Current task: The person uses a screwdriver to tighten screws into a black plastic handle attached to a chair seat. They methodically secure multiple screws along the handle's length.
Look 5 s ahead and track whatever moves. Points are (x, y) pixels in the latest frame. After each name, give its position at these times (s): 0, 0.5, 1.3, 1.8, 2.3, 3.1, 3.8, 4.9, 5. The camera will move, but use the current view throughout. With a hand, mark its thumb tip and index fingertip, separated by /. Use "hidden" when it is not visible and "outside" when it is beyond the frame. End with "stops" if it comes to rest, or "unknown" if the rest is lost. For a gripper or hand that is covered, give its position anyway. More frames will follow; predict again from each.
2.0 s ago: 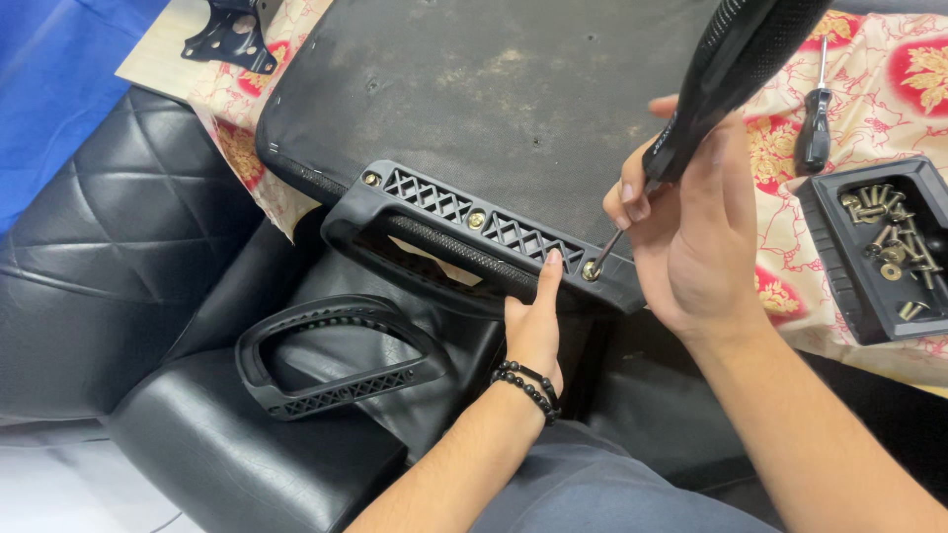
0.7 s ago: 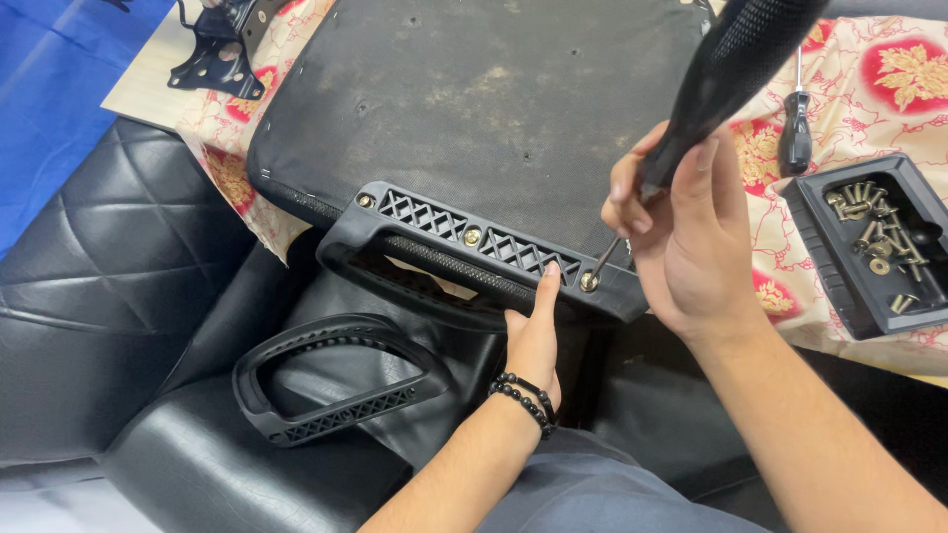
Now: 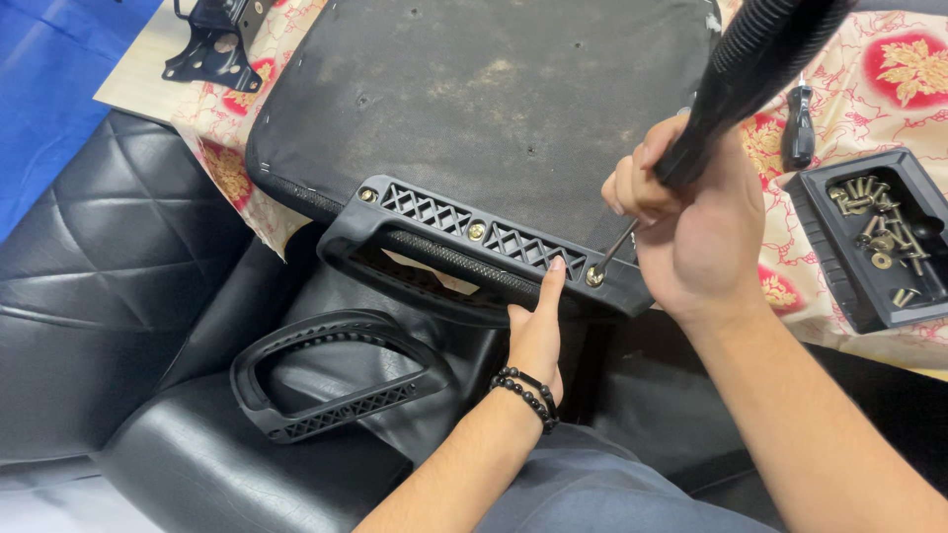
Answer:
long black-handled screwdriver: (699, 136) (691, 131) (694, 132) (724, 122) (701, 134) (739, 150) (778, 204) (711, 163) (718, 158)
left hand: (558, 265)/(538, 282) (559, 267)/(536, 279) (558, 266)/(534, 279) (557, 266)/(528, 290) (560, 267)/(538, 283) (562, 265)/(535, 288) (565, 273)/(539, 286) (585, 286)/(537, 294) (585, 287)/(541, 294)
right hand: (735, 108)/(659, 166) (735, 118)/(666, 118) (734, 122)/(669, 126) (752, 130)/(693, 131) (755, 125)/(711, 116) (778, 165)/(726, 161) (711, 209)/(835, 168) (711, 187)/(709, 141) (728, 168)/(730, 136)

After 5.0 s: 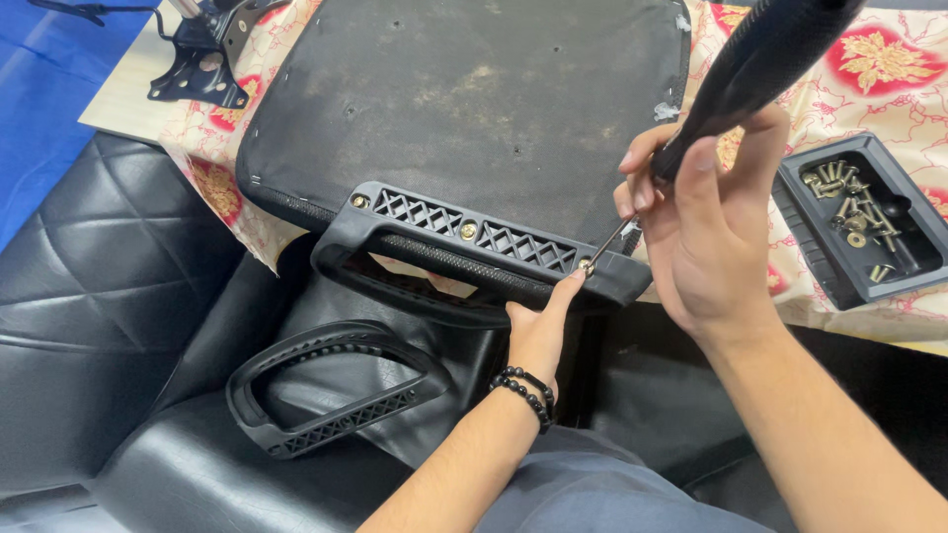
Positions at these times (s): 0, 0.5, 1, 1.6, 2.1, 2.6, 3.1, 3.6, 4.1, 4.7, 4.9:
long black-handled screwdriver: (693, 133) (688, 130) (681, 131) (681, 127) (671, 127) (676, 128) (660, 127) (666, 130) (658, 123) (647, 130) (654, 124)
right hand: (703, 140)/(703, 112) (725, 141)/(691, 115) (706, 150)/(679, 140) (714, 137)/(653, 138) (702, 146)/(677, 115) (689, 141)/(651, 135) (681, 146)/(651, 140) (720, 124)/(631, 155) (698, 127)/(631, 137) (682, 123)/(618, 150) (687, 133)/(629, 134)

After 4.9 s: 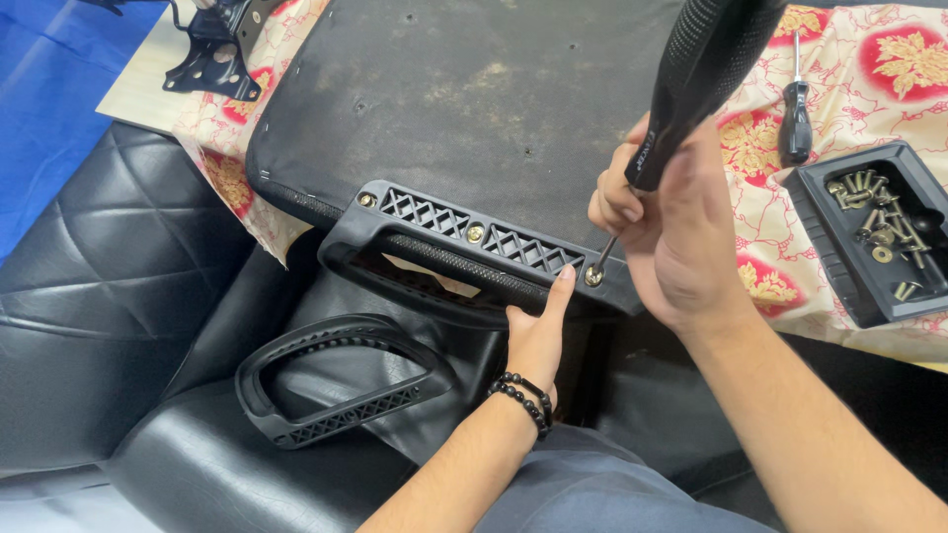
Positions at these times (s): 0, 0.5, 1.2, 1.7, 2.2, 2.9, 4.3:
long black-handled screwdriver: (661, 136) (655, 135) (666, 131) (667, 132) (683, 133) (681, 134) (715, 163)
right hand: (695, 148)/(635, 145) (695, 133)/(636, 142) (726, 95)/(638, 139) (704, 128)/(656, 118) (734, 118)/(675, 130) (753, 111)/(662, 156) (783, 157)/(796, 120)

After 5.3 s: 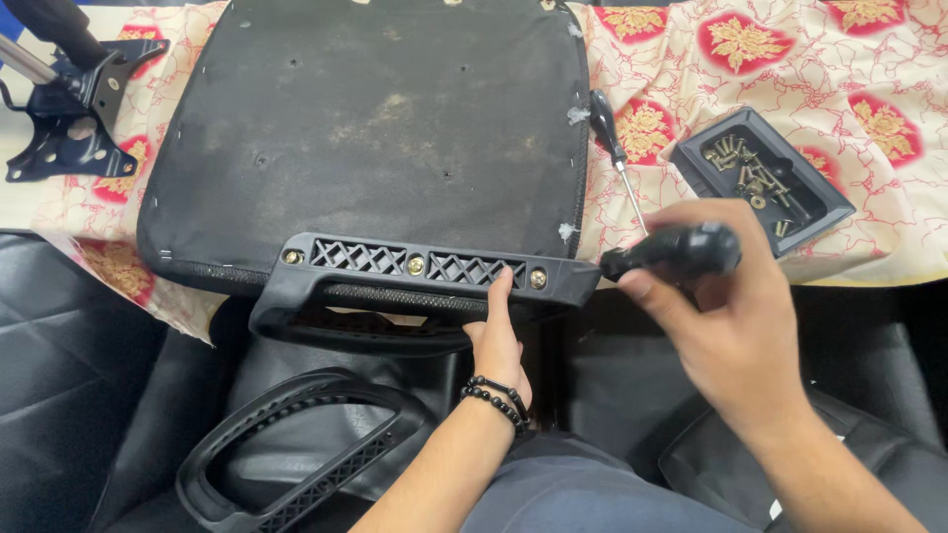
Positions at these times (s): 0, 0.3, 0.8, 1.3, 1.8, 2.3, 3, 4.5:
shorter black-handled screwdriver: (652, 258) (651, 206) (609, 228) (590, 262) (550, 259) (522, 229) (591, 198) (583, 206)
left hand: (508, 273)/(483, 302) (510, 277)/(476, 297) (503, 280)/(473, 294) (489, 289)/(489, 311) (488, 275)/(491, 255) (526, 279)/(514, 270) (571, 273)/(553, 259) (536, 276)/(530, 260)
right hand: (625, 276)/(657, 226) (669, 182)/(671, 182) (605, 215)/(631, 203) (600, 292)/(600, 228) (561, 286)/(554, 231) (544, 212)/(576, 162) (587, 235)/(575, 184) (635, 221)/(562, 165)

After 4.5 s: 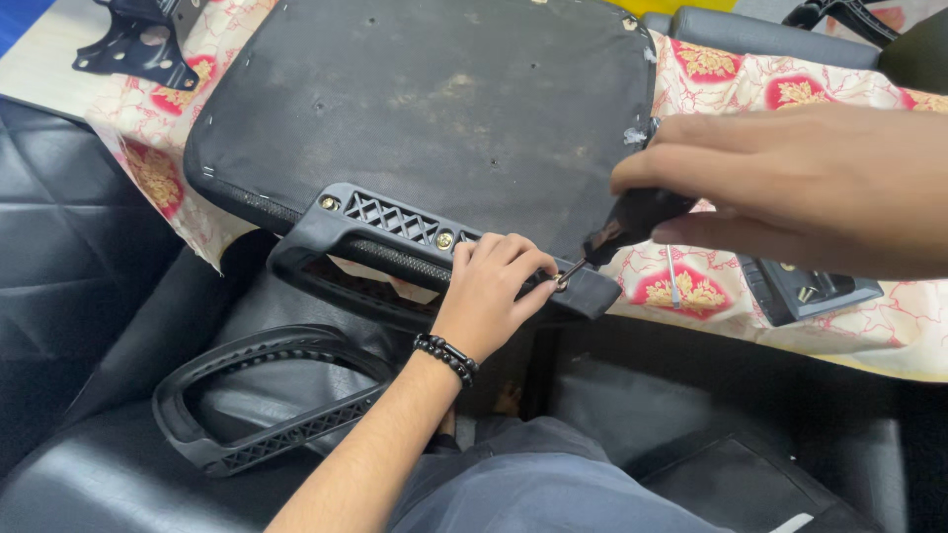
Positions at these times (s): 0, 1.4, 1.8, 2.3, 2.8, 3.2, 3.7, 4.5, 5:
shorter black-handled screwdriver: (625, 225) (626, 250) (594, 259) (614, 250) (628, 243) (621, 235) (627, 242) (634, 244) (640, 245)
left hand: (551, 288)/(548, 271) (521, 267)/(491, 290) (520, 269)/(491, 283) (522, 268)/(491, 285) (521, 268)/(489, 292) (521, 269)/(488, 289) (522, 270)/(489, 293) (520, 271)/(488, 285) (529, 271)/(487, 289)
right hand: (672, 252)/(612, 183) (685, 213)/(625, 214) (627, 248)/(616, 216) (650, 225)/(638, 212) (716, 193)/(642, 210) (695, 223)/(653, 175) (645, 246)/(655, 194) (657, 251)/(659, 195) (683, 263)/(696, 184)

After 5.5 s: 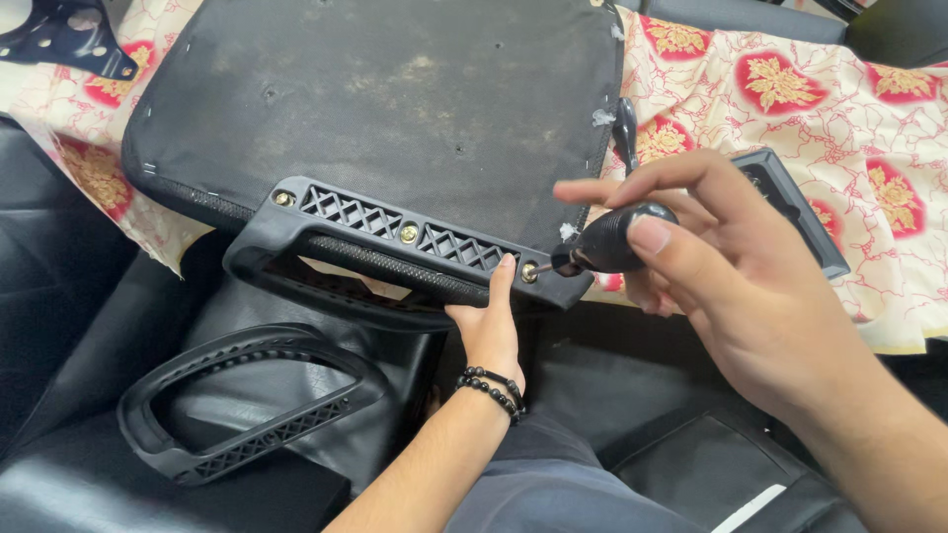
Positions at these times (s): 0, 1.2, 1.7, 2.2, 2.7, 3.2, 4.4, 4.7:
shorter black-handled screwdriver: (595, 247) (603, 235) (611, 219) (606, 208) (610, 212) (613, 198) (641, 203) (636, 210)
right hand: (650, 230)/(625, 200) (635, 202)/(607, 195) (672, 153)/(608, 158) (711, 119)/(628, 164) (672, 143)/(613, 175) (709, 116)/(622, 168) (757, 120)/(632, 167) (714, 123)/(626, 199)

